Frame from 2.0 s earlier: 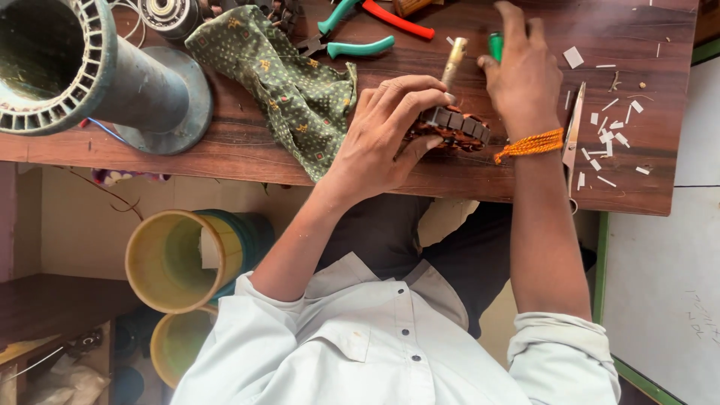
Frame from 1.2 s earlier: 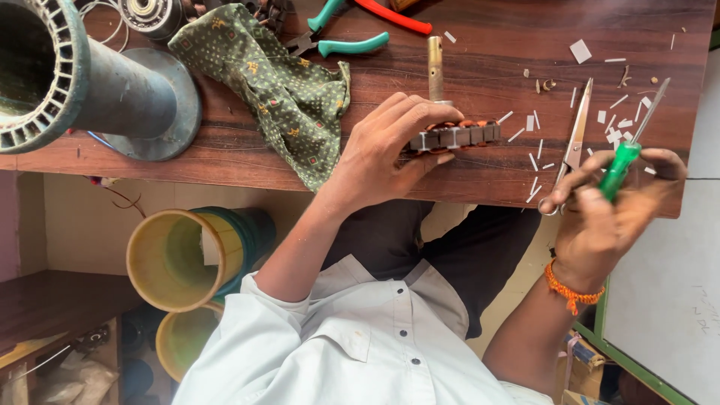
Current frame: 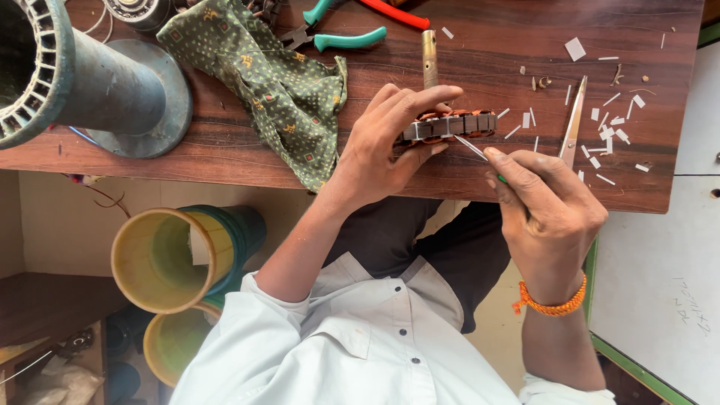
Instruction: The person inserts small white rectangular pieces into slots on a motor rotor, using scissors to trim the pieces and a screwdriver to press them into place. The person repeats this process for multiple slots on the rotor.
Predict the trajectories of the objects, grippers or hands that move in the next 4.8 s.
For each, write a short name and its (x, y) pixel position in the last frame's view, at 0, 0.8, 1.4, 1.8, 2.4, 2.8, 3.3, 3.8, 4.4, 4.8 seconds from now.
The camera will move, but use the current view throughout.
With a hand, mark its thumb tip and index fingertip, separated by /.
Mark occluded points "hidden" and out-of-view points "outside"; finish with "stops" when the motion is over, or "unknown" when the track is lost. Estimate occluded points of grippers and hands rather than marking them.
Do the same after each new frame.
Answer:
copper-wound motor rotor with shaft: (446, 127) (458, 136) (455, 138) (454, 108) (423, 139) (443, 132) (441, 132) (444, 137) (444, 137) (445, 129)
green-handled screwdriver: (496, 172) (491, 167) (500, 151) (571, 128) (490, 130) (525, 162) (483, 211) (471, 192) (459, 173) (468, 205)
left hand: (439, 146)/(456, 101) (455, 148)/(480, 118) (454, 155)/(481, 123) (454, 138)/(459, 84) (438, 195)/(412, 80) (461, 198)/(445, 87) (448, 202)/(432, 85) (438, 210)/(437, 97) (453, 202)/(435, 90) (456, 192)/(421, 87)
right hand: (490, 171)/(496, 152) (499, 195)/(500, 167) (521, 163)/(512, 145) (594, 133)/(562, 107) (517, 128)/(483, 118) (530, 169)/(521, 150) (465, 203)/(480, 183) (474, 205)/(479, 184) (479, 196)/(466, 167) (472, 215)/(470, 173)

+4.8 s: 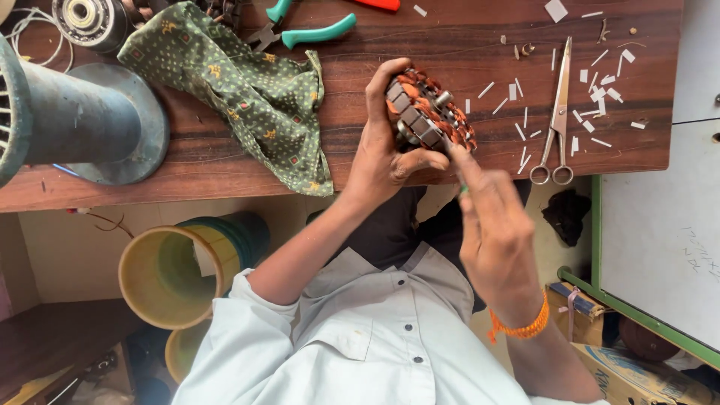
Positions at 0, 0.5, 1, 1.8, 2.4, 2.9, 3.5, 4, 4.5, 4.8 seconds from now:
copper-wound motor rotor with shaft: (429, 110) (418, 96) (430, 99) (420, 93) (429, 94) (437, 92) (440, 94) (438, 94) (444, 95) (449, 92)
green-handled screwdriver: (462, 186) (535, 216) (556, 252) (528, 180) (524, 165) (538, 130) (532, 155) (517, 162) (539, 143) (548, 128)
left hand: (448, 173)/(398, 69) (454, 138)/(376, 70) (421, 121)/(444, 91) (419, 125)/(408, 95) (430, 135)/(426, 89) (446, 130)/(439, 70) (453, 124)/(455, 81) (448, 125)/(453, 82) (459, 123)/(461, 85) (453, 125)/(460, 77)
right hand: (467, 195)/(459, 153) (537, 217)/(552, 179) (549, 266)/(540, 242) (491, 173)/(594, 142) (494, 160)/(546, 127) (491, 134)/(505, 115) (488, 147)/(502, 131) (473, 151)/(483, 131) (499, 137)/(511, 109) (527, 130)/(523, 108)

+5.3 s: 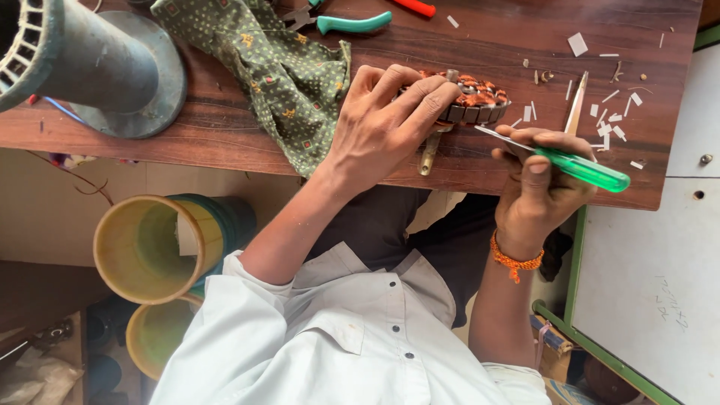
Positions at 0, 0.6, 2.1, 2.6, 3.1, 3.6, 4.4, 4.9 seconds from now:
copper-wound motor rotor with shaft: (464, 101) (483, 107) (488, 105) (488, 106) (472, 99) (459, 103) (478, 97) (467, 98)
green-handled screwdriver: (557, 160) (568, 173) (570, 189) (542, 183) (552, 77) (444, 49) stops
white rectangular paper piece: (577, 44) (577, 44) (577, 44) (577, 44) (577, 44) (577, 44) (575, 40) (583, 69)
left hand: (436, 119)/(450, 82) (461, 137)/(494, 91) (464, 123)/(512, 88) (466, 127)/(516, 91) (471, 128)/(494, 80) (451, 139)/(471, 78) (475, 126)/(484, 69) (467, 199)/(475, 188)
right hand: (537, 159)/(541, 138) (541, 168)/(553, 148) (541, 176)/(557, 156) (496, 160)/(515, 144) (552, 78)/(541, 73) (463, 137)/(479, 71) (582, 19)/(602, 5) (575, 70)/(604, 22)

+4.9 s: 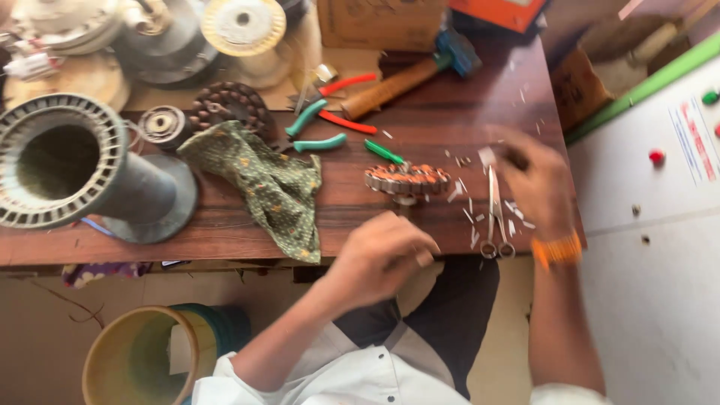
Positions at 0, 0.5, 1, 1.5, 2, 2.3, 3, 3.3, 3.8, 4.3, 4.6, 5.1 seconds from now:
metal scissors: (495, 214) (495, 214) (495, 214) (496, 208) (495, 242) (550, 319) (472, 313) stops
white rectangular paper piece: (487, 156) (492, 289) (447, 289) (449, 306) (452, 326) (464, 287) (474, 268) (475, 268) (475, 267) (479, 274) (477, 280) (482, 280)
left hand: (424, 260)/(427, 249) (472, 315)/(483, 284) (448, 293)/(447, 286) (444, 321)/(440, 323) (461, 325)/(462, 328) (458, 291)/(469, 278) (471, 263)/(474, 264) (471, 263)/(475, 266) (471, 262)/(476, 263) (474, 268)/(480, 270) (475, 274)/(479, 274) (481, 276)/(484, 273)
right hand: (485, 158)/(492, 127) (496, 290)/(504, 291) (459, 297)/(466, 291) (485, 243)/(502, 242) (504, 284)/(535, 246) (481, 351)/(489, 328) (443, 391)/(439, 342) (451, 391)/(444, 347) (464, 388)/(452, 378) (436, 392)/(437, 341) (435, 396)/(436, 345) outside/(435, 348)

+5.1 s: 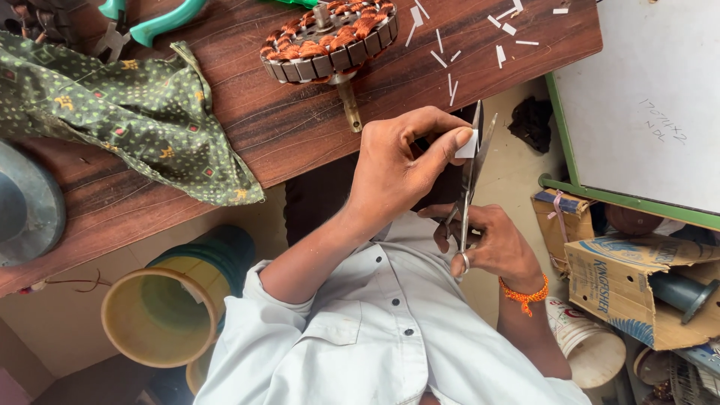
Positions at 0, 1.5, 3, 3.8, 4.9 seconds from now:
metal scissors: (468, 191) (556, 178) (443, 184) (484, 153) (440, 189)
white rectangular paper piece: (467, 144) hidden (427, 135) (416, 107) (423, 117)
left hand: (464, 136)/(467, 128) (451, 189)/(448, 174) (422, 129)/(424, 128) (405, 115)/(407, 104) (417, 112)/(423, 111)
right hand: (452, 278)/(425, 217) (463, 193)/(471, 173) (440, 257)/(425, 216) (452, 234)/(443, 195) (432, 247)/(434, 228)

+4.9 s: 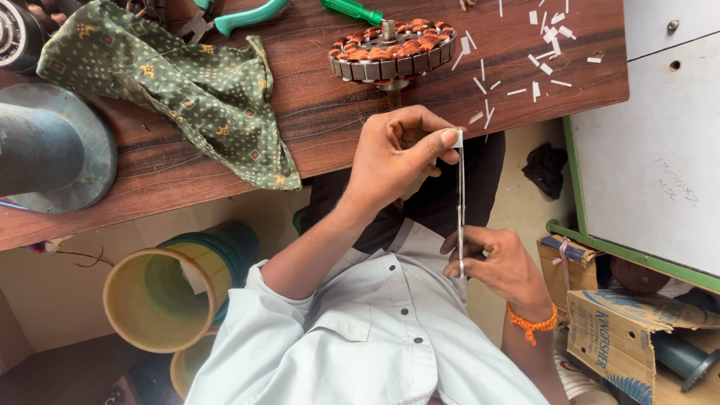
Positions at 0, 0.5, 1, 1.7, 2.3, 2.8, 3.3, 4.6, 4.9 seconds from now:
metal scissors: (461, 211) (528, 65) (505, 61) stops
white rectangular paper piece: (458, 138) (440, 160) (433, 150) hidden hidden hidden hidden hidden hidden
left hand: (454, 133)/(458, 134) (428, 157)/(435, 151) (423, 152)/(425, 147) (455, 183)/(460, 178) (468, 177)/(474, 167) (443, 149)/(437, 143) (420, 118)/(425, 110) (435, 115)/(435, 108) (441, 115)/(443, 104)
right hand: (444, 267)/(448, 250) (536, 120)/(547, 86) (436, 150)/(444, 138) (457, 176)/(477, 171) (478, 151)/(491, 152) (449, 136)/(457, 128) (437, 102)/(437, 96) (440, 104)/(460, 115) (447, 105)/(465, 114)

